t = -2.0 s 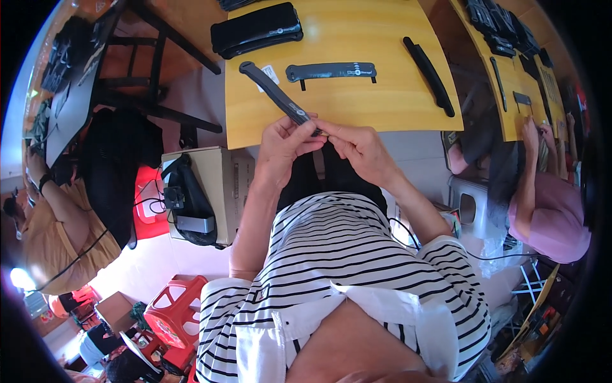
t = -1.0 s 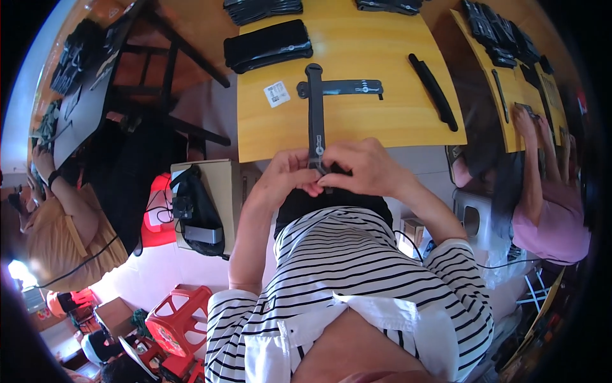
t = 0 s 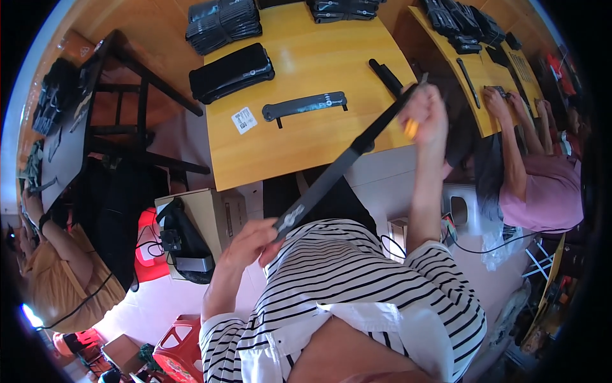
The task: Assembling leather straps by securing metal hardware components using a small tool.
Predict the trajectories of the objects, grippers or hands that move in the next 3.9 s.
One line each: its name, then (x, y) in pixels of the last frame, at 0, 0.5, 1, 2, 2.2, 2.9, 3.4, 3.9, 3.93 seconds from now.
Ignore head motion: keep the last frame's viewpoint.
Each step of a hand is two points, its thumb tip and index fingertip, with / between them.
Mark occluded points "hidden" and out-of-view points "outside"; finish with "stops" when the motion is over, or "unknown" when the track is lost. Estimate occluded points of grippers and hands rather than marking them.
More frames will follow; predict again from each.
stack of dark gray straps with white logo: (320, 188) (238, 151) (236, 135) stops
dark gray strap with white logo: (387, 117) (404, 45) (319, 86) (309, 147) (312, 129) (306, 112) stops
small yellow-handled screwdriver: (414, 120) (447, 86) (417, 105) (370, 136) (371, 119) (363, 105) stops
left hand: (278, 226)/(276, 246) (241, 185)/(255, 195) (273, 180)/(296, 191) (267, 150)/(275, 146) (270, 135)/(275, 132) (271, 118)/(269, 118) stops
right hand: (424, 86)/(428, 102) (453, 62)/(451, 78) (369, 149)/(363, 140) (355, 139)/(355, 142) (355, 123)/(356, 126) (347, 108)/(351, 110) stops

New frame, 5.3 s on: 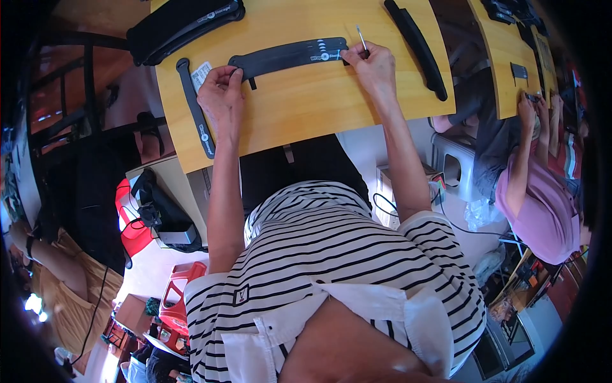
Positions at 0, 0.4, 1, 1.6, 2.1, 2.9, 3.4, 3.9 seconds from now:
small yellow-handled screwdriver: (364, 50) (364, 48) (360, 43) (374, 28) (313, 10) (368, 23) (360, 83) (350, 82)
left hand: (239, 70)/(236, 69) (238, 68)/(235, 68) (238, 69)/(229, 69) (239, 61)/(222, 49) (316, 78)/(284, 38) (196, 125)/(166, 120) (88, 235)/(71, 212) (93, 239)/(78, 220)
right hand: (343, 52)/(350, 56) (342, 52)/(349, 56) (340, 51)/(349, 54) (358, 30)/(361, 33) (310, 21)/(321, 14) (356, 34)/(358, 24) (362, 87)/(365, 86) (355, 92)/(356, 91)

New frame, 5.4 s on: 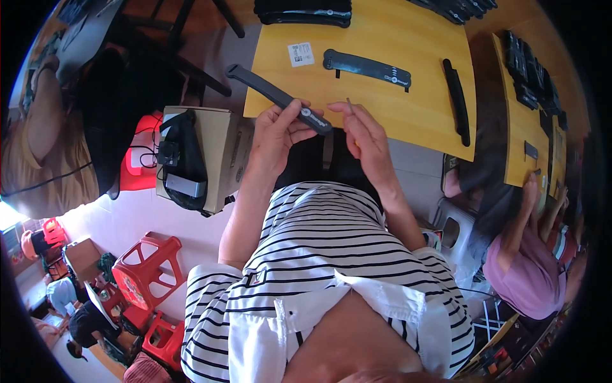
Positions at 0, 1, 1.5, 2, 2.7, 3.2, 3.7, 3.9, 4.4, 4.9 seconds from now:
stack of dark gray straps with white logo: (279, 97) (261, 95) (258, 98) (257, 107) (259, 110) (258, 113) (255, 114) (259, 123) (270, 77) (260, 118)
small yellow-handled screwdriver: (352, 111) (343, 151) (341, 151) (333, 141) (339, 158) (339, 158) (330, 135) (334, 155) (355, 148) (338, 126)
left hand: (295, 101)/(308, 104) (298, 99)/(304, 95) (299, 100)/(302, 94) (301, 103)/(297, 96) (300, 105)/(301, 101) (300, 107)/(296, 100) (307, 106)/(299, 99) (315, 107)/(304, 99) (315, 100)/(314, 93) (314, 102)/(306, 96)
right hand: (344, 126)/(336, 107) (338, 139)/(333, 104) (337, 140)/(334, 104) (332, 140)/(332, 102) (336, 143)/(334, 106) (335, 143)/(332, 107) (333, 138)/(334, 103) (333, 136)/(336, 106) (347, 137)/(333, 119) (337, 127)/(340, 100)

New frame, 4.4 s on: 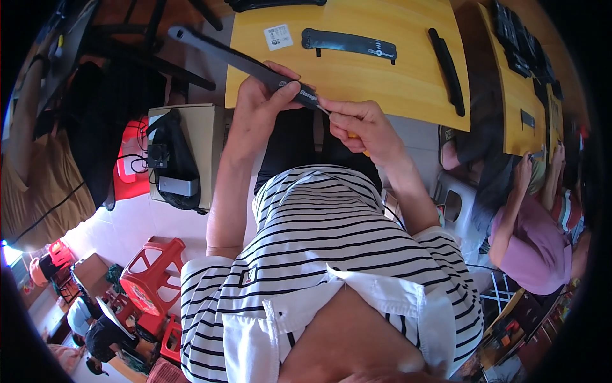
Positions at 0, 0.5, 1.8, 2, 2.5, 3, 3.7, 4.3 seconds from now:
stack of dark gray straps with white logo: (247, 64) (243, 106) (241, 72) (242, 68) (261, 63) (266, 62) (273, 59) (315, 73)
small yellow-handled screwdriver: (342, 127) (322, 105) (330, 101) (334, 103) (329, 109) (327, 105) (350, 129) (351, 125)
left hand: (293, 80)/(291, 74) (293, 83)/(284, 78) (291, 77)/(294, 72) (293, 76)/(296, 71) (300, 82)/(304, 78) (312, 92)/(308, 98) (314, 106)/(311, 113) (320, 121)/(319, 134)
right hand: (332, 116)/(316, 99) (321, 107)/(321, 79) (334, 105)/(320, 87) (336, 106)/(322, 82) (331, 113)/(318, 91) (336, 105)/(318, 85) (336, 113)/(315, 99) (326, 136)/(333, 127)

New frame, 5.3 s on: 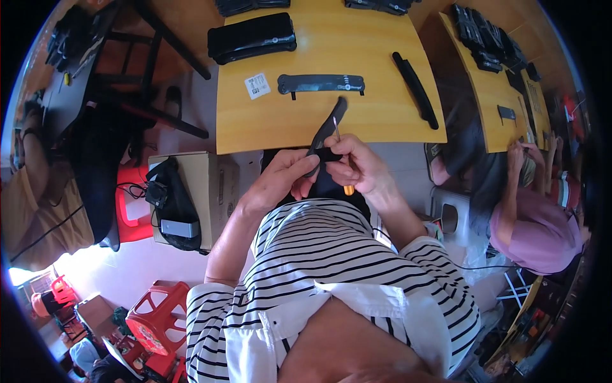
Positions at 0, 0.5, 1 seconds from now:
stack of dark gray straps with white logo: (325, 131) (319, 166) (237, 122)
dark gray strap with white logo: (328, 151) (418, 94) (444, 53)
small yellow-handled screwdriver: (343, 160) (458, 95) (483, 82)
left hand: (314, 155)/(311, 178) (268, 201)/(264, 221) (230, 160)/(243, 174)
right hand: (334, 144)/(341, 158) (472, 61)/(472, 71) (485, 54)/(486, 69)

